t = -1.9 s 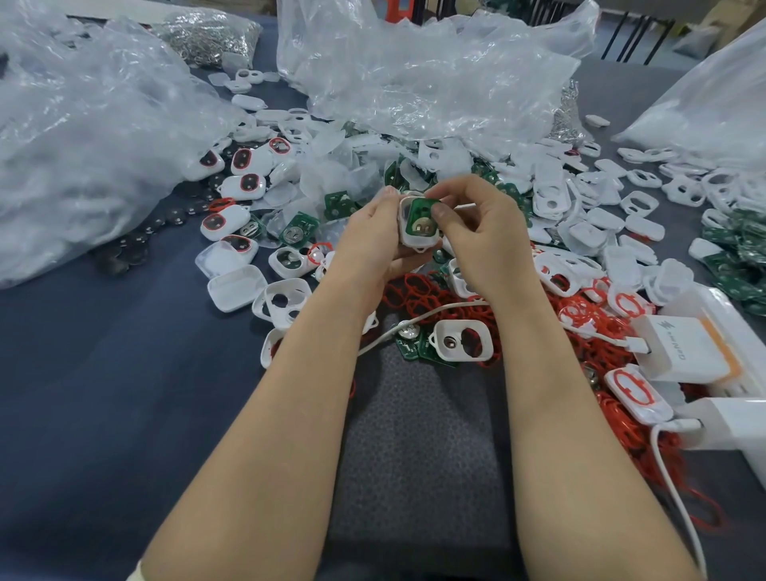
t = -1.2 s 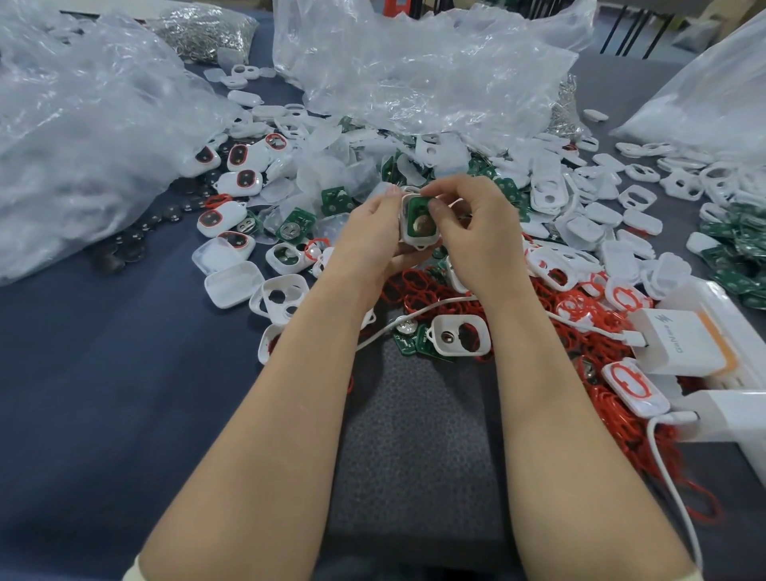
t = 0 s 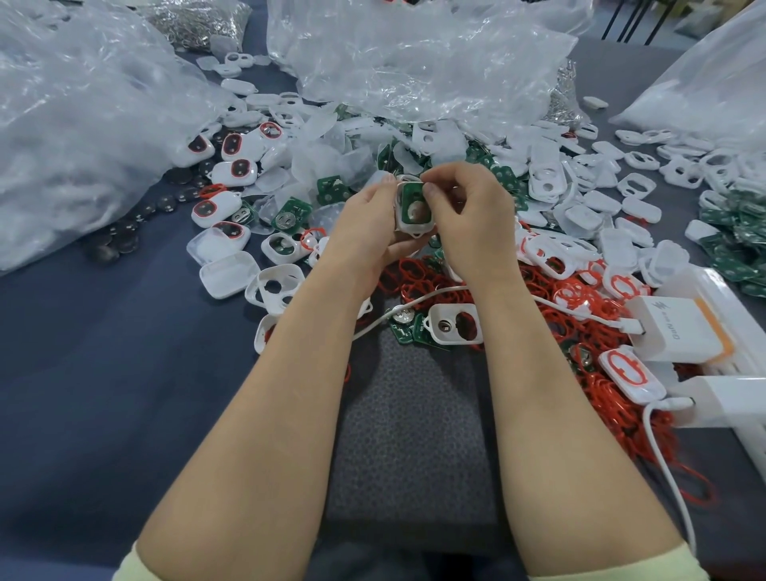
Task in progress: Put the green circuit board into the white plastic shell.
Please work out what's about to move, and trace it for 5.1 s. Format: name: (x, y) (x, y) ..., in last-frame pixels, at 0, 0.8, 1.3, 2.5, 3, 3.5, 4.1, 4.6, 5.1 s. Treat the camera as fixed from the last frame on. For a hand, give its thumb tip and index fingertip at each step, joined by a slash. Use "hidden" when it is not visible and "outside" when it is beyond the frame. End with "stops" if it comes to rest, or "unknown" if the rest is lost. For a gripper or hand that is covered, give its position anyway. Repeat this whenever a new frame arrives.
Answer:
green circuit board: (415, 205) (416, 198) (417, 195) (420, 206) (413, 201) (410, 196) (404, 194) (404, 196) (411, 198)
left hand: (391, 179)/(416, 189) (416, 207)/(424, 182) (423, 203)/(425, 179) (407, 195)/(425, 190) (413, 204)/(417, 190) (412, 200)/(408, 175) (405, 200)/(399, 175) (384, 181)/(405, 186) (395, 185)/(409, 184)
right hand: (431, 185)/(423, 178) (428, 186)/(425, 187) (429, 183)/(423, 182) (432, 191)/(429, 187) (446, 179)/(427, 182) (446, 183)/(435, 178) (532, 192)/(522, 185) (522, 219)/(534, 215) (494, 173)/(508, 138)

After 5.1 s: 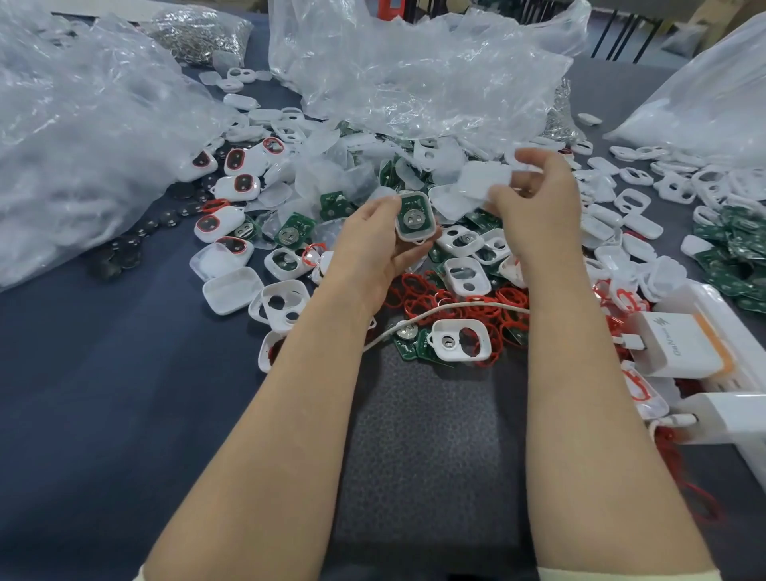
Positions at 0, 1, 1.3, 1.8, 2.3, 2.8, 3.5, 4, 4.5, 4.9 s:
green circuit board: (414, 216) (414, 217) (414, 218) (403, 212) (402, 206) hidden hidden hidden hidden hidden
white plastic back cover: (485, 181) (486, 180) (466, 182) (423, 193) (455, 176) (402, 205) (428, 220) (421, 222) (417, 209) (413, 199)
left hand: (398, 203)/(413, 202) (401, 205)/(413, 201) (400, 206)/(412, 200) (387, 203)/(399, 191) (384, 197)/(399, 194) (386, 206)/(392, 191) (413, 214)/(431, 198) (404, 207)/(421, 205) (420, 208)/(421, 192) (413, 211)/(398, 195)
right hand: (496, 191)/(509, 157) (496, 192)/(500, 190) (471, 201)/(477, 189) (440, 202)/(444, 196) (465, 192)/(470, 184) (424, 212)/(418, 201) (440, 209)/(438, 202) (431, 205)/(431, 205) (433, 192)/(422, 200) (422, 210)/(410, 200)

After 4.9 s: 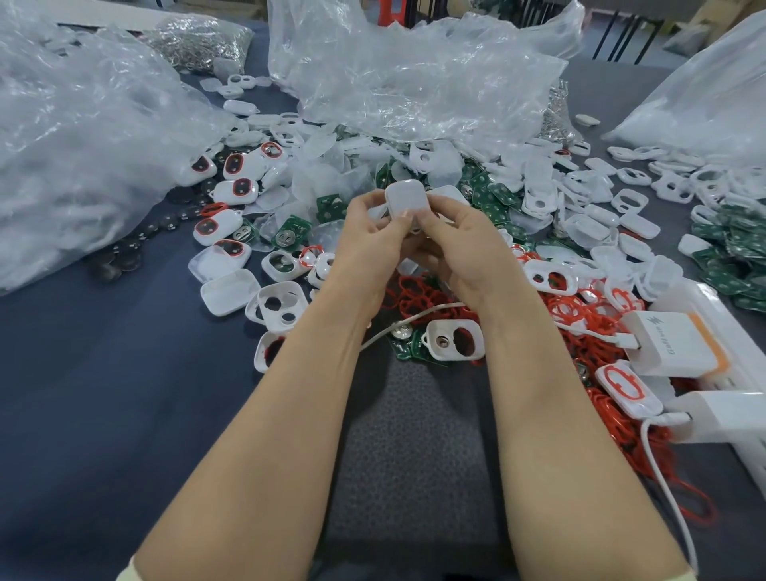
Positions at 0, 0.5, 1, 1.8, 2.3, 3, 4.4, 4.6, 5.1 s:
white plastic shell with red-rimmed black window: (407, 204) (426, 207) (420, 219) (417, 199) (415, 200) (418, 207) (407, 208) (402, 203) (216, 94)
white plastic back cover: (407, 200) (426, 204) (420, 218) (417, 198) hidden hidden hidden hidden hidden
left hand: (407, 212)/(393, 197) (407, 217)/(417, 186) (412, 204)/(413, 204) (398, 193)/(401, 189) (405, 206)/(400, 197) (410, 209)/(407, 199) (396, 210)/(390, 200) (388, 206)/(382, 196) (187, 95)/(177, 79)
right hand: (416, 211)/(404, 201) (412, 206)/(419, 177) (423, 212)/(419, 206) (413, 217)/(420, 201) (444, 197)/(437, 169) (422, 201)/(422, 202) (412, 206)/(412, 205) (405, 206)/(406, 196) (226, 105)/(234, 95)

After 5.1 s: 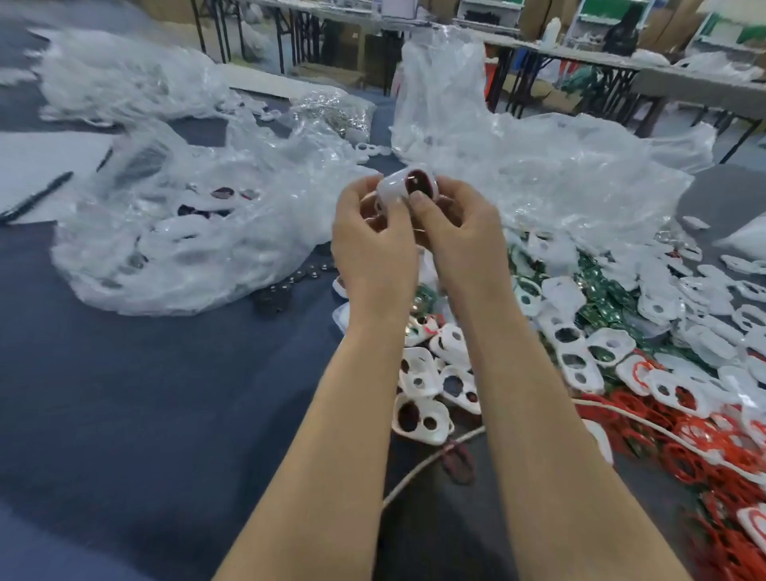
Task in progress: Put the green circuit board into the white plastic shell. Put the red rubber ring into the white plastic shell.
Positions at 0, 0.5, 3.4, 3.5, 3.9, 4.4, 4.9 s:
clear plastic bag of assembled shells: (203, 222) (203, 222) hidden (131, 188) (167, 202) (316, 209) (316, 209)
white plastic shell with two holes: hidden hidden hidden hidden hidden (486, 264) (545, 290)
left hand: (389, 189)/(386, 177) (217, 191)/(216, 182) unknown
right hand: (412, 198)/(414, 188) (276, 201)/(290, 179) (275, 230)/(272, 222) (282, 240)/(288, 240) (324, 268)/(327, 269) (502, 259)/(512, 239) (573, 297)/(575, 288)

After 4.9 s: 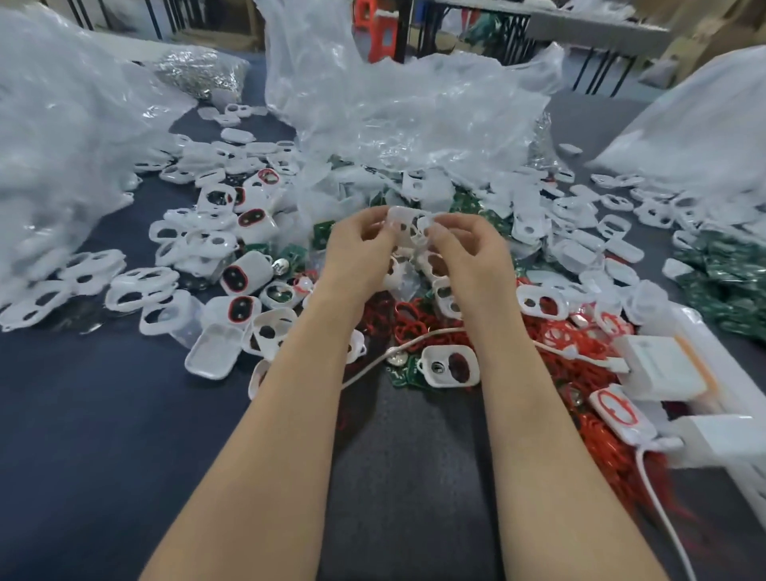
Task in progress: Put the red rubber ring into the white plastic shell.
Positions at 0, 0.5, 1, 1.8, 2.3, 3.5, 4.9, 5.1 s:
white plastic shell with two holes: (409, 226) (370, 222) (365, 215) (420, 230) (418, 234) (416, 230) (416, 239) (412, 240)
red rubber ring: hidden hidden (396, 279) (422, 239) (421, 241) (417, 239) (418, 245) (416, 245)
left hand: (395, 219)/(402, 210) (350, 202)/(370, 215) (360, 212)/(374, 216) (404, 227)/(416, 232) (405, 227)/(422, 235) (411, 233)/(420, 234) (410, 235)/(425, 244) (405, 238)/(420, 246)
right hand: (434, 228)/(435, 218) (398, 266)/(412, 272) (396, 275)/(388, 273) (441, 233)/(438, 228) (439, 236)/(430, 232) (429, 231)/(422, 239) (431, 236)/(433, 244) (427, 239)/(430, 247)

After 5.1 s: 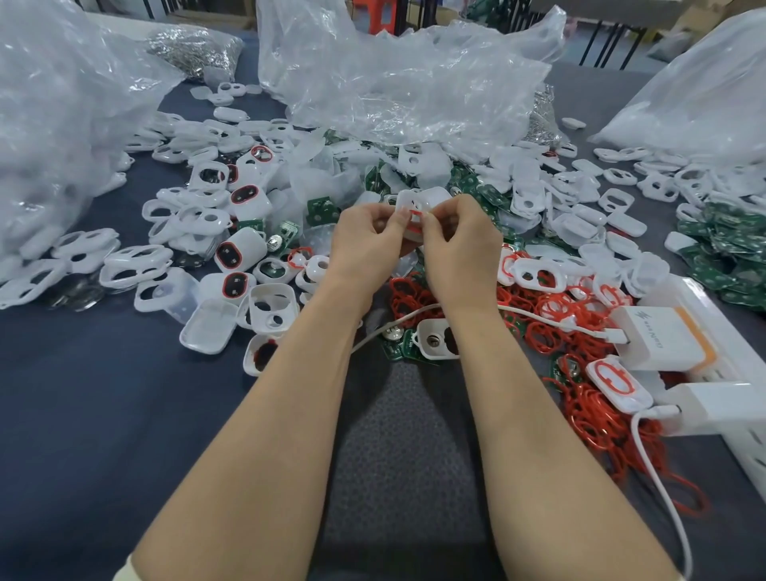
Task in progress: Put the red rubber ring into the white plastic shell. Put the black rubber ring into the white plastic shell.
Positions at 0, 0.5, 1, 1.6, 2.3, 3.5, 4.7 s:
white plastic shell with two holes: (409, 213) (419, 204) (416, 206) (414, 203) (302, 153) (342, 186) (386, 186)
red rubber ring: (413, 218) (417, 215) (417, 215) (419, 211) (314, 167) (355, 199) hidden
black oval insert: hidden hidden hidden hidden hidden (385, 174) (382, 201)
left hand: (402, 211)/(417, 220) (407, 207)/(418, 210) (403, 211)/(420, 211) (398, 190)/(417, 204) (296, 135)/(293, 145) (322, 159)/(328, 171) (373, 205)/(376, 189)
right hand: (424, 211)/(427, 219) (427, 209)/(414, 216) (413, 218)/(411, 218) (423, 203)/(422, 206) (364, 207)/(357, 207) (397, 176)/(398, 172) (393, 189)/(398, 183)

